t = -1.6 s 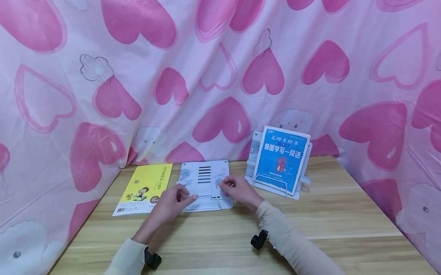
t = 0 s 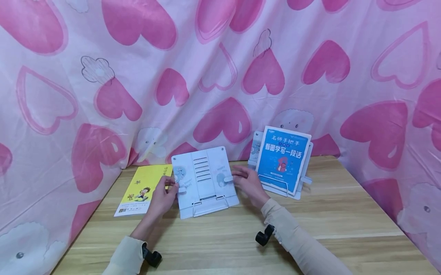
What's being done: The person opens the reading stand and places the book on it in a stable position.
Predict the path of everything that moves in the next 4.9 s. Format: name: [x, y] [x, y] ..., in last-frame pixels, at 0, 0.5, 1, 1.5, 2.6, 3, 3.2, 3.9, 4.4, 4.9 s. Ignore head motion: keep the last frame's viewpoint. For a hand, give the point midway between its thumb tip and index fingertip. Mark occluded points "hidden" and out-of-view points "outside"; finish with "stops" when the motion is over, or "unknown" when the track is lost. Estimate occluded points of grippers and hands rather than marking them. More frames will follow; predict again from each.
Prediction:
left hand: [176, 184] [174, 178] [173, 178] [173, 180] [175, 169] [179, 168] [186, 168] [183, 163] [181, 164] [189, 176]
right hand: [234, 172] [233, 171] [231, 176] [230, 178] [223, 188] [218, 195] [211, 202] [213, 202] [219, 204] [218, 204]

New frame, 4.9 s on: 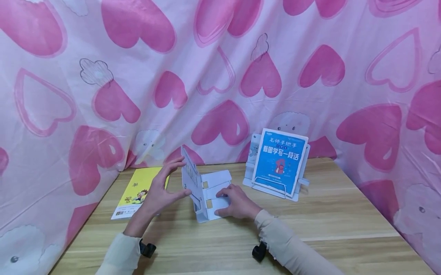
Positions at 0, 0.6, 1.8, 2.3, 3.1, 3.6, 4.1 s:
pale blue folding reading stand: [198, 187] [202, 187] [205, 188] [205, 187] [205, 187] [208, 185] [207, 183]
left hand: [187, 177] [191, 177] [197, 175] [201, 172] [198, 175] [194, 177] [189, 183]
right hand: [216, 207] [217, 198] [211, 197] [198, 208] [199, 203] [209, 199] [217, 196]

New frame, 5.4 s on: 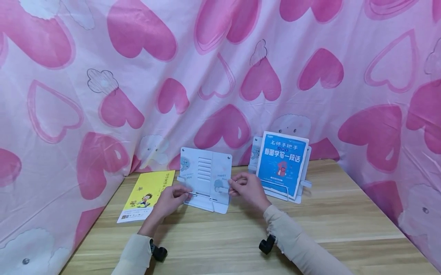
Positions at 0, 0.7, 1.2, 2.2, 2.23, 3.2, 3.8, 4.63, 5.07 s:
pale blue folding reading stand: [205, 180] [204, 177] [205, 175] [205, 170] stops
left hand: [189, 195] [192, 196] [195, 196] [198, 192] [199, 192] [192, 187] [163, 197] [146, 200] [141, 200]
right hand: [230, 183] [231, 185] [224, 197] [224, 193] [225, 193] [222, 188] [196, 207] [168, 215] [159, 217]

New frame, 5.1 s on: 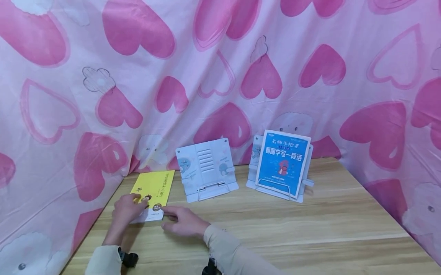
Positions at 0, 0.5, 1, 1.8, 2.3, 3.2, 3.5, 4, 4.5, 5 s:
yellow children's book: [148, 196] [148, 196] [148, 194] [144, 186] [152, 170] [183, 162] [196, 158] [206, 149] stops
left hand: [141, 201] [128, 202] unknown
right hand: [159, 218] [159, 219] [163, 215] [164, 205] [177, 188] [208, 175] [218, 171] [228, 162] stops

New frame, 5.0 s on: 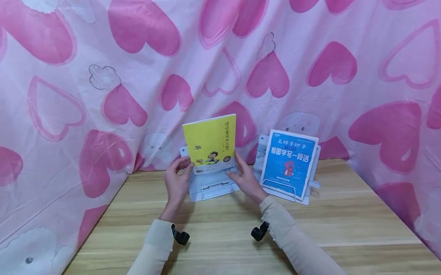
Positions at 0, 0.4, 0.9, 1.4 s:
yellow children's book: [211, 145] [209, 150] [209, 162] [209, 164]
left hand: [191, 161] [190, 165] [192, 175] [188, 173]
right hand: [232, 160] [231, 164] [231, 170] [231, 170]

